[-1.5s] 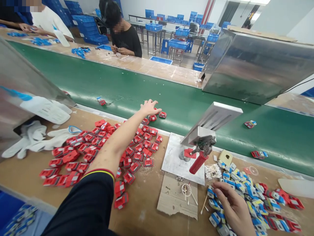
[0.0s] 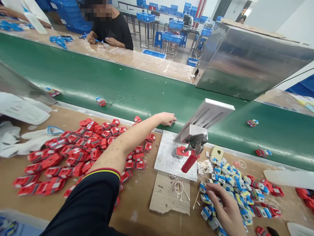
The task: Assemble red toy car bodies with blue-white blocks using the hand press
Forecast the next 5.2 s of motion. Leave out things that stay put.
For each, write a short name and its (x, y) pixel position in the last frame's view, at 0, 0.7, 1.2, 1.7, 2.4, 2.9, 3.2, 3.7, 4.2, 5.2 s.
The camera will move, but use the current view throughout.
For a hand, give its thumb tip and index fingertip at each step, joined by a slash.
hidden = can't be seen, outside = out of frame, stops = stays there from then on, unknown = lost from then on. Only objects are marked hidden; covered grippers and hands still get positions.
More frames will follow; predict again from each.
red toy car body: (173, 121) (155, 140) (153, 137) (151, 134) stops
red toy car body: hidden hidden hidden hidden (158, 170) (161, 180) (169, 196) (170, 200) (168, 198) (169, 189)
cotton swab: (182, 191) (182, 191) (182, 191) (181, 190) (180, 189) (189, 191) (186, 199) (177, 200) (182, 197) (182, 201)
left hand: (170, 126)/(174, 123) (156, 146)/(158, 141) (154, 151)/(159, 142) (145, 154)/(149, 148) (160, 167)/(162, 160) (170, 189)/(166, 173) (176, 207)/(172, 192) (177, 210)/(173, 196) (176, 205)/(172, 194) (171, 192)/(174, 186)
right hand: (207, 190)/(204, 187) (209, 197)/(204, 192) (207, 201)/(202, 197) (177, 191)/(174, 193) (181, 188)/(177, 188) (193, 190)/(195, 194) (193, 201)/(196, 203) (182, 200)/(185, 204) (184, 197)/(189, 204) (187, 201)/(192, 206)

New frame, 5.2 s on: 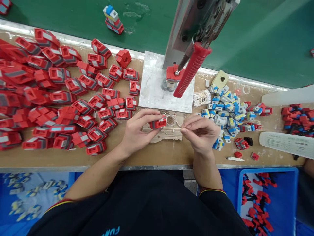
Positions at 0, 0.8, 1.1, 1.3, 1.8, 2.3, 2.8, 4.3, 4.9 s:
red toy car body: (158, 123) (158, 124) (157, 123) (158, 121) (155, 117) (148, 132) (137, 146) hidden hidden
cotton swab: (173, 129) (172, 126) (175, 125) (178, 123) (178, 125) hidden hidden hidden hidden
left hand: (161, 125)/(164, 119) (160, 125)/(164, 120) (158, 124)/(163, 119) (158, 123)/(161, 116) (158, 122)/(147, 107) (158, 132)/(155, 115) (160, 138)/(156, 117) (166, 169)/(164, 133) (161, 172)/(157, 136)
right hand: (179, 129)/(185, 132) (173, 126)/(178, 131) (183, 125)/(188, 130) (177, 124)/(178, 128) (202, 120)/(200, 115) (203, 130)/(210, 121) (179, 137)/(178, 120) (160, 163)/(167, 125) (153, 171)/(152, 132)

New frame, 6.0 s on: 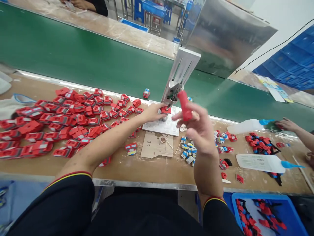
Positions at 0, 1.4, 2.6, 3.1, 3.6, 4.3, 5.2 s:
red press lever handle: (185, 106) (199, 50) (199, 48) (200, 72) (181, 114) (179, 111) (171, 114)
red toy car body: (130, 147) (136, 142) (157, 104) (167, 110) stops
blue-white block: (132, 153) hidden (158, 110) (166, 116) hidden hidden hidden
red toy car with blue-white block fitted: (165, 111) (190, 126) (197, 107) stops
left hand: (166, 116)/(168, 108) (141, 142)/(146, 129) (159, 113)/(153, 103) (166, 117)/(165, 107) (166, 117)/(166, 107) (166, 117)/(167, 108) (165, 118)/(167, 111)
right hand: (184, 133)/(183, 105) (188, 134)/(191, 131) (184, 54)/(189, 40) (179, 81)/(182, 69) (172, 108)/(170, 101) (181, 110)/(170, 106) (161, 121)/(163, 121)

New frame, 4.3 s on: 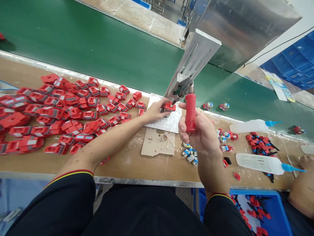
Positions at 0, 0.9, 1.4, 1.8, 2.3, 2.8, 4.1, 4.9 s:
red press lever handle: (191, 113) (177, 112) (176, 108) stops
red toy car body: hidden hidden hidden hidden (138, 121) (157, 133) (160, 141) (153, 134)
cotton swab: hidden hidden hidden (169, 140) (167, 138) (187, 132) (169, 138) (169, 136)
left hand: (169, 113)/(171, 103) (167, 114)/(170, 106) (145, 117)/(148, 109) (144, 126)/(143, 123) (139, 125)/(145, 118) (163, 139)/(159, 124) (164, 147)/(164, 137) (159, 138)/(158, 131)
right hand: (195, 113)/(178, 104) (166, 120)/(167, 118) (186, 130)/(185, 128) (171, 141)/(171, 139) (165, 136)/(163, 138) (189, 131)/(189, 133) (174, 138)/(174, 141) (171, 136)/(170, 138)

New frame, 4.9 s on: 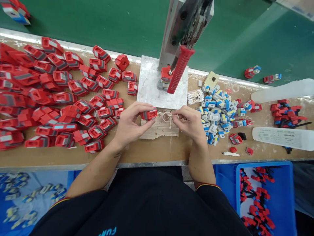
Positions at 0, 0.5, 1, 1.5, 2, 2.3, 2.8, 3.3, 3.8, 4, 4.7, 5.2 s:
red toy car body: (149, 115) (154, 118) (154, 118) (153, 117) (150, 108) (149, 108) (148, 110) (148, 114) (151, 116) (151, 117) (155, 125) (154, 132)
blue-white block: hidden hidden hidden hidden hidden hidden (209, 107) (199, 119) (174, 122) (160, 122) (158, 138) (157, 146)
cotton swab: (171, 116) (170, 119) (164, 120) (173, 118) (169, 117) (169, 117) (169, 117) hidden hidden hidden hidden hidden
left hand: (157, 120)/(155, 112) (160, 124)/(161, 116) (160, 124)/(160, 117) (159, 122)/(159, 117) (153, 117)/(150, 105) (152, 115)/(148, 104) (155, 118)/(150, 106) (158, 122)/(155, 110) (156, 125)/(160, 109) (160, 129)/(162, 110) (159, 143)/(156, 119) (160, 154)/(156, 126)
right hand: (174, 116)/(172, 119) (176, 118)/(176, 120) (170, 118)/(170, 121) (182, 117)/(181, 119) (207, 105)/(202, 101) (200, 105)/(199, 102) (205, 110)/(205, 103) (200, 129)/(202, 119) (173, 125)/(178, 118) (164, 125)/(160, 118) (159, 148)/(167, 110) (162, 156)/(161, 118)

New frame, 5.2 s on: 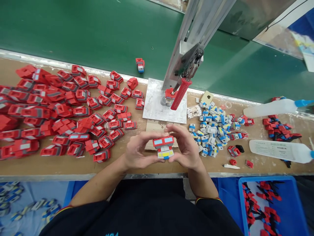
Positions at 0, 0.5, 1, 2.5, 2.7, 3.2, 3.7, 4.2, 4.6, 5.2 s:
red press lever handle: (180, 94) (180, 94) (180, 94) hidden outside stops
red toy car body: (169, 94) (169, 94) (169, 94) (170, 89) (158, 90) (168, 130) (185, 144) (204, 131) (211, 87) (189, 78)
blue-white block: (168, 100) (168, 100) (168, 100) (169, 97) (161, 98) (167, 141) (186, 154) (212, 143) (219, 83) hidden
red toy car body: (163, 141) (163, 140) (132, 137) (128, 142) (128, 142) hidden hidden hidden (133, 137) (132, 140)
blue-white block: (165, 153) (164, 152) (136, 143) (133, 147) (133, 147) hidden hidden hidden (136, 142) (137, 147)
left hand: (165, 162)/(162, 136) (165, 160)/(162, 137) (130, 144)/(132, 143) (172, 97)/(173, 84) (164, 96)/(164, 88) (168, 143)/(175, 116) (186, 150)/(193, 135) (170, 144)/(177, 127) (131, 143)/(134, 132) (131, 146)/(130, 138)
right hand: (167, 164)/(167, 130) (165, 160)/(162, 133) (193, 142)/(194, 126) unknown

